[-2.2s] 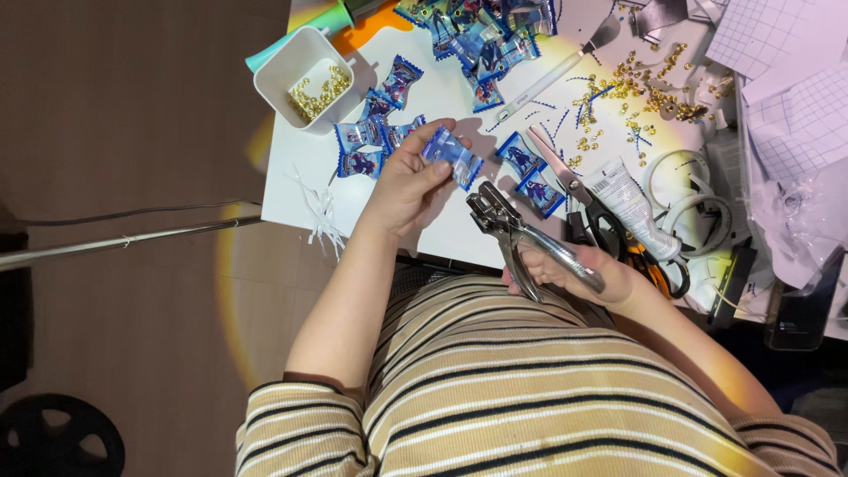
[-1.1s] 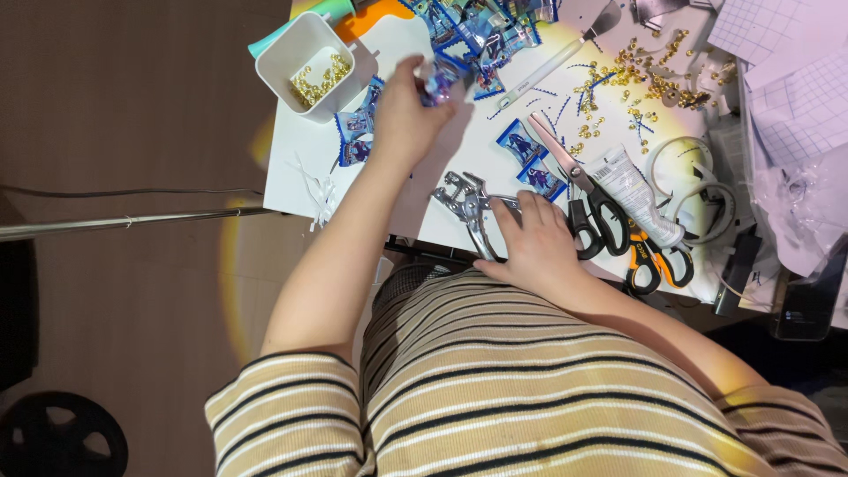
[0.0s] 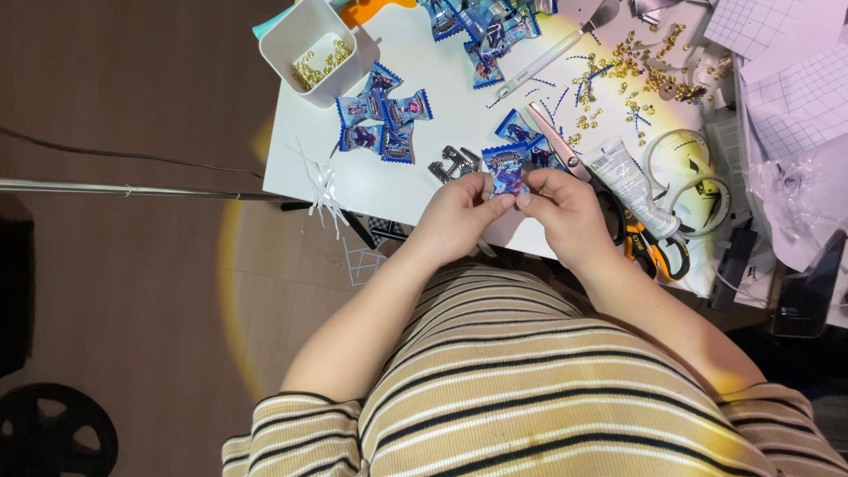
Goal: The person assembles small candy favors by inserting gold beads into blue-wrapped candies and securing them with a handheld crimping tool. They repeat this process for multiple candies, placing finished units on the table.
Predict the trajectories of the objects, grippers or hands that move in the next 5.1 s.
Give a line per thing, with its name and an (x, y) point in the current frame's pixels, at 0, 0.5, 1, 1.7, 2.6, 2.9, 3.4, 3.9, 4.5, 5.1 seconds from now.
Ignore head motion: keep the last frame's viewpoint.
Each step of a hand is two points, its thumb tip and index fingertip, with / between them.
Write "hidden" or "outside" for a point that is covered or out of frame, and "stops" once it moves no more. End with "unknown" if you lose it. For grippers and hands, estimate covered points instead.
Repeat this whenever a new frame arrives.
metal crimping pliers: (460, 170) (460, 170) (460, 170) (495, 204) (521, 205) (522, 211) (515, 226) (512, 227) (474, 200) (468, 168)
blue wrapped candy: (507, 170) (515, 174) (488, 166) (436, 141) (487, 157) (489, 158) (500, 171) (498, 168) (451, 122) (450, 132)
left hand: (507, 199)/(498, 205) (505, 202)/(500, 202) (478, 190)/(477, 193) (420, 160)/(425, 176) (463, 176)/(464, 192) (464, 179)/(467, 194) (472, 182)/(473, 198) (474, 187)/(468, 197) (442, 148)/(446, 158) (444, 162)/(445, 168)
right hand: (515, 195)/(518, 189) (518, 193)/(526, 196) (502, 191)/(497, 183) (567, 245)/(498, 219) (616, 244)/(533, 230) (621, 247)/(535, 229) (555, 291)/(504, 247) (542, 287)/(497, 244) (479, 251)/(488, 193) (605, 134)/(604, 128)

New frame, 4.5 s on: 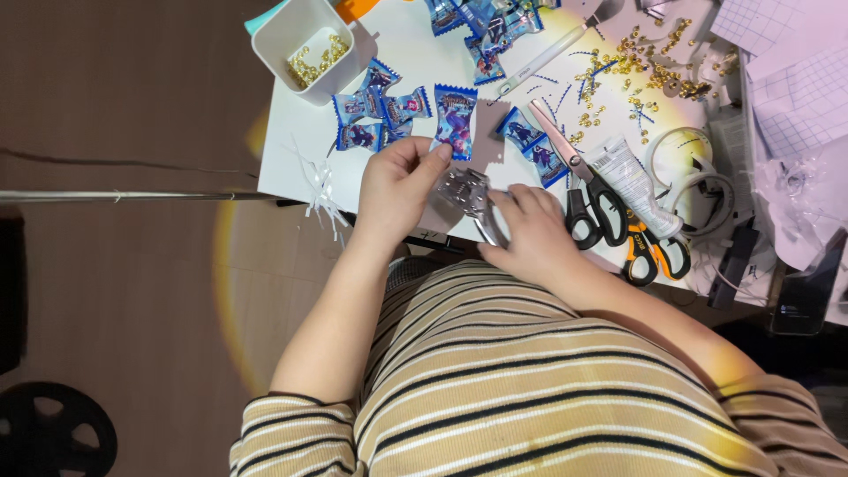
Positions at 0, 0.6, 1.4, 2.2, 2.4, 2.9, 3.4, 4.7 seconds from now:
metal crimping pliers: (477, 203) (472, 174) stops
blue wrapped candy: (453, 122) (452, 131) (455, 131) (521, 142) (522, 147) (540, 168) (539, 171) (549, 197)
small gold bead: hidden hidden (586, 112) (552, 170) (548, 174) (549, 180) (551, 186) hidden
left hand: (444, 149)/(448, 158) (445, 162)/(446, 168) (451, 159)/(437, 181) (520, 184)/(517, 180) (525, 187)/(523, 181) (535, 202)/(536, 193) (542, 205)/(536, 205) (538, 229)/(530, 228)
right hand: (480, 251)/(489, 192) (609, 131)/(607, 125) (592, 114)/(587, 112) (559, 170)/(554, 162) (551, 173)/(554, 163) (552, 180)/(552, 185) (551, 190)/(555, 186) (561, 209)/(558, 200)

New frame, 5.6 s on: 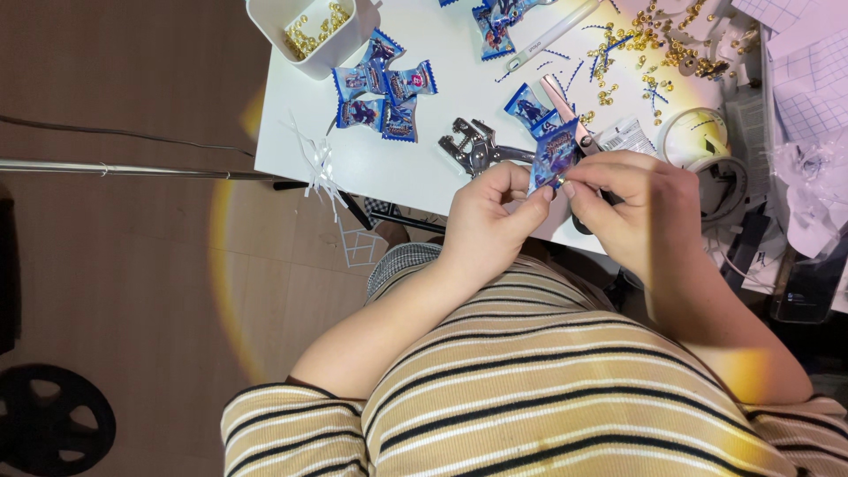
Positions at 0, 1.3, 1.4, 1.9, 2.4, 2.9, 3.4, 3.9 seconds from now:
blue wrapped candy: (554, 156) (554, 169) (554, 169) (550, 215) (543, 205) (550, 196) (551, 197) (550, 204)
small gold bead: (560, 180) (578, 185) (580, 185) (560, 188) (564, 182) (565, 179) (564, 180) (563, 187)
left hand: (546, 193)/(536, 201) (556, 206)/(560, 196) (556, 208)/(559, 203) (550, 195)/(560, 198) (556, 207)/(562, 179) (559, 204)/(563, 176) (558, 206)/(562, 176) (557, 212)/(562, 182)
right hand: (569, 181)/(567, 172) (575, 196)/(587, 171) (574, 200)/(597, 167) (568, 188)/(571, 179) (574, 178)/(574, 175) (574, 176)/(575, 174) (576, 180)/(569, 171) (573, 183)/(569, 179)

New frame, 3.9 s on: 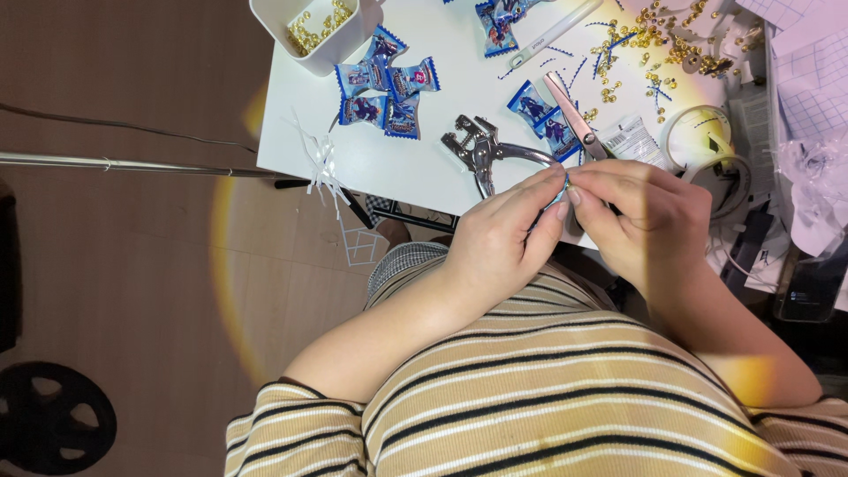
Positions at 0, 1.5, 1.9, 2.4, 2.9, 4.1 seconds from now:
blue wrapped candy: (554, 201) (551, 219) (557, 232) (564, 213) (565, 215) (558, 240)
small gold bead: (567, 184) (571, 195) (570, 206) (574, 217) (574, 220) (568, 213)
left hand: (561, 209)/(566, 179) (566, 222)/(567, 192) (560, 213)/(561, 195) (565, 229)/(572, 212) (567, 232)/(573, 220) (560, 223)/(569, 204)
right hand: (577, 180)/(573, 176) (586, 197)/(573, 190) (582, 206)/(579, 199) (581, 212)/(588, 208) (579, 213)/(587, 209) (571, 208)/(579, 208)

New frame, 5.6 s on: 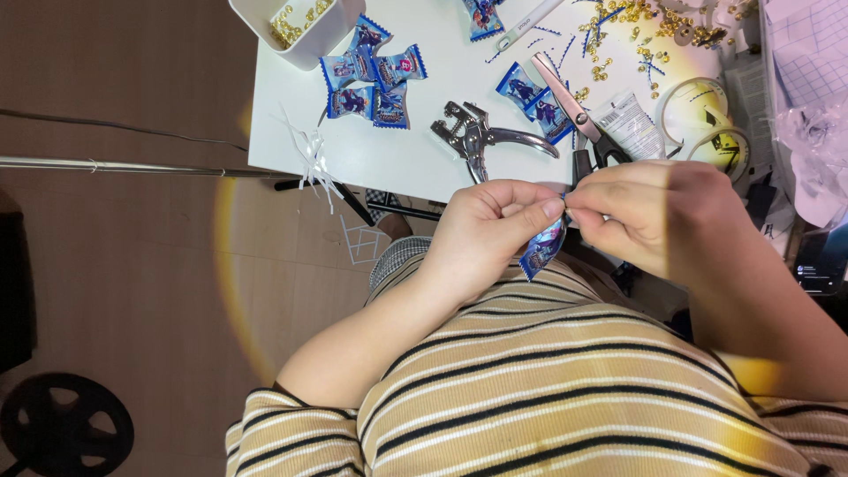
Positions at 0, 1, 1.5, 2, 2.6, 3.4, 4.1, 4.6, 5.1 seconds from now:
blue wrapped candy: (543, 245) (537, 238) (542, 236) (549, 221) (551, 205) (551, 201) (484, 116) (481, 127) (481, 127)
small gold bead: (564, 199) (564, 197) (569, 193) (574, 177) (575, 158) (573, 150) (583, 155) (601, 174) (615, 181)
left hand: (559, 207)/(564, 200) (559, 208)/(560, 197) (563, 202)/(567, 195) (563, 179)/(569, 178) (565, 165)/(570, 161) (568, 165)/(570, 158) (488, 104)/(482, 88) (595, 179)/(597, 177) (607, 185)/(609, 183)
right hand: (571, 209)/(570, 206) (574, 199)/(570, 196) (578, 195)/(571, 187) (579, 176)/(580, 165) (580, 162)/(578, 146) (578, 153)/(582, 145) (589, 148)/(589, 152) (606, 179)/(602, 164) (623, 181)/(618, 174)

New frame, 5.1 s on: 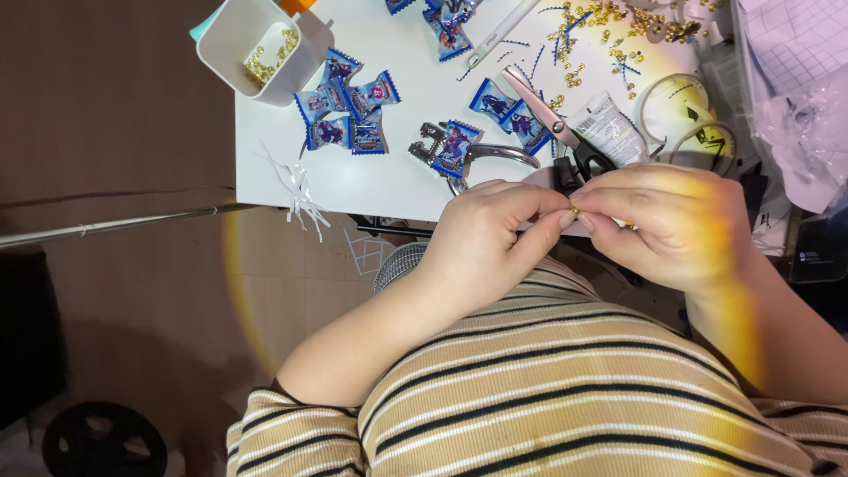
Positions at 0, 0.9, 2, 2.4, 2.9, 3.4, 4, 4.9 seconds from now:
metal crimping pliers: (457, 158) (457, 158) (457, 158) (457, 158) (457, 158) (457, 158) (457, 158) (513, 204)
blue wrapped candy: (454, 148) (454, 148) (454, 148) (457, 142) (481, 157) (496, 173) (402, 177) (418, 141)
small gold bead: (574, 209) (637, 195) (578, 113) hidden hidden hidden hidden hidden
left hand: (563, 216)/(568, 212) (632, 205)/(638, 203) (467, 110)/(464, 113) (468, 147)/(436, 115) (493, 170)/(474, 115) (498, 189)/(498, 129) (410, 184)/(419, 177) (435, 159)/(433, 113)
right hand: (582, 208)/(577, 201) (640, 192)/(639, 192) (588, 113)/(589, 107) (543, 133)/(540, 126) (500, 154)/(497, 150) (507, 163)/(503, 159) (453, 190)/(459, 149) (602, 237)/(499, 217)

